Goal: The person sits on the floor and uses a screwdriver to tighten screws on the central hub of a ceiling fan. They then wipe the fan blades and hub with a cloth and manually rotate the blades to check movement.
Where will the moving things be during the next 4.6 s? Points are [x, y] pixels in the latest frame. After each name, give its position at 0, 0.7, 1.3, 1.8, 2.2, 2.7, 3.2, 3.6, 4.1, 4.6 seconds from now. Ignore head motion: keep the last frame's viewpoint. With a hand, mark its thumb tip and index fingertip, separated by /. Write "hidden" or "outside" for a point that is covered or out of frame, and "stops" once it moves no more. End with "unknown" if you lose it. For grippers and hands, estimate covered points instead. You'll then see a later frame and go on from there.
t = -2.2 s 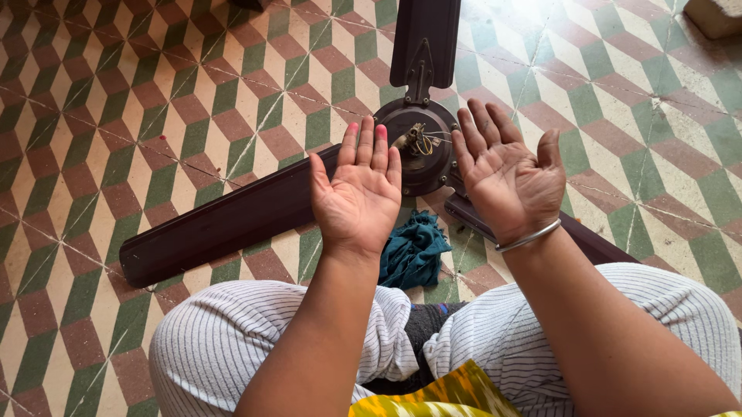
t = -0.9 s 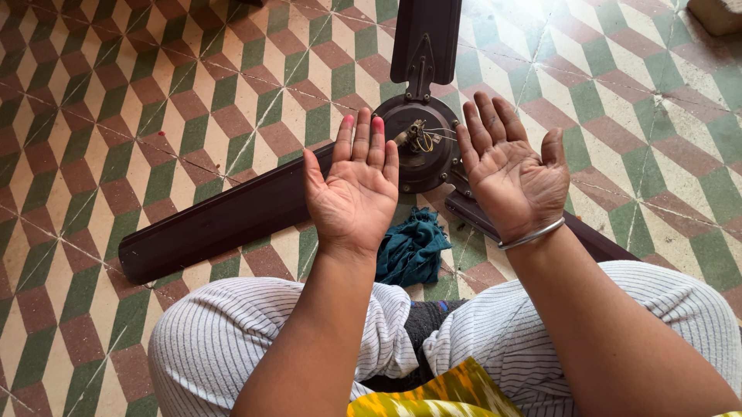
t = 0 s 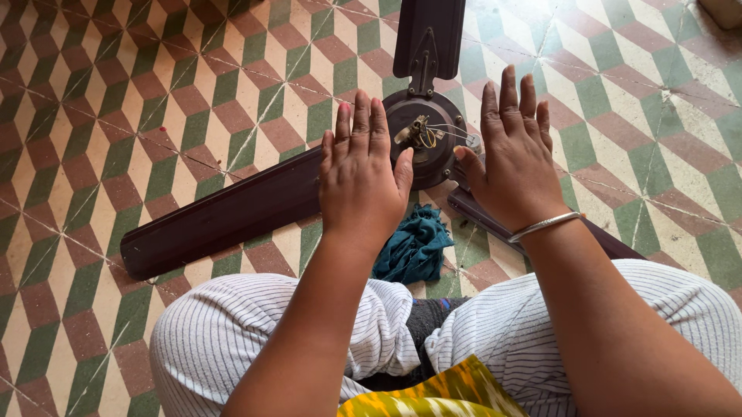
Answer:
dark brown three-blade ceiling fan: [419, 138] [419, 138] [405, 136] [404, 136] [408, 134] [409, 131] [406, 130] [406, 130] [412, 130] [406, 125]
left hand: [407, 152]/[374, 100] [382, 203]/[361, 177] [377, 235]/[362, 217] [370, 199]/[355, 193] [352, 181]/[353, 150] [350, 185]/[354, 151] [352, 184]/[353, 151] [351, 185]/[353, 152] [355, 186]/[355, 155] [363, 191]/[357, 166]
right hand: [458, 146]/[492, 84] [431, 178]/[454, 125] [413, 135]/[418, 122] [413, 121]/[417, 113] [418, 114]/[420, 105] [415, 117]/[416, 104] [405, 126]/[420, 98] [414, 123]/[418, 99] [417, 118]/[416, 95] [406, 116]/[404, 94]

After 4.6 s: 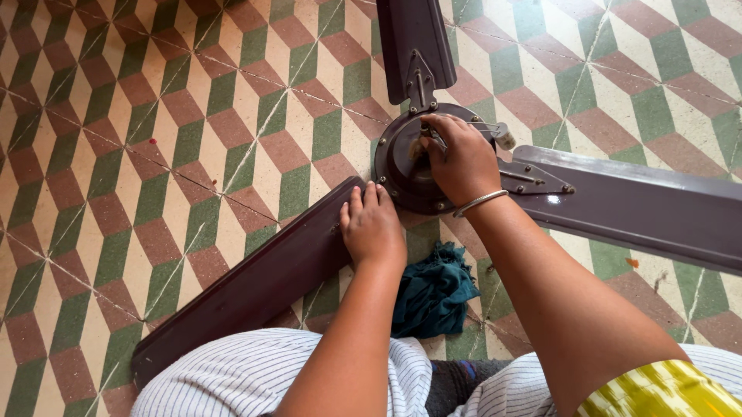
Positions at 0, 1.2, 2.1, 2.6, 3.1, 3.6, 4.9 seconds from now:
left hand: [383, 212]/[377, 186] [376, 195]/[378, 177] [374, 194]/[376, 170] [374, 190]/[375, 166] [376, 197]/[379, 175] [379, 196]/[378, 176] [356, 219]/[340, 140]
right hand: [427, 141]/[425, 118] [414, 157]/[427, 108] [432, 158]/[442, 113] [437, 159]/[445, 114] [434, 153]/[435, 113] [432, 156]/[436, 117] [430, 129]/[444, 116]

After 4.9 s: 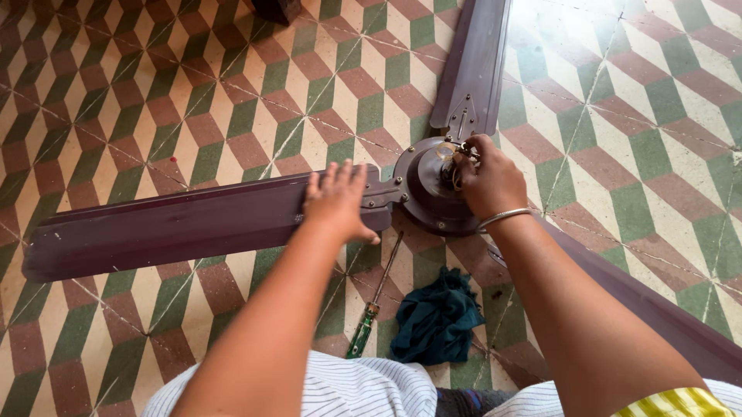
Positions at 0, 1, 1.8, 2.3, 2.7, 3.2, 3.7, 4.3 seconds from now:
left hand: [374, 244]/[362, 163] [388, 285]/[362, 191] [368, 264]/[356, 183] [372, 264]/[354, 192] [370, 266]/[353, 188] [366, 261]/[358, 179] stops
right hand: [456, 158]/[470, 145] [445, 174]/[470, 142] [493, 164]/[494, 133] [440, 192]/[451, 147] [494, 160]/[506, 125] [479, 174]/[469, 141] [480, 168]/[482, 144] [473, 168]/[482, 143]

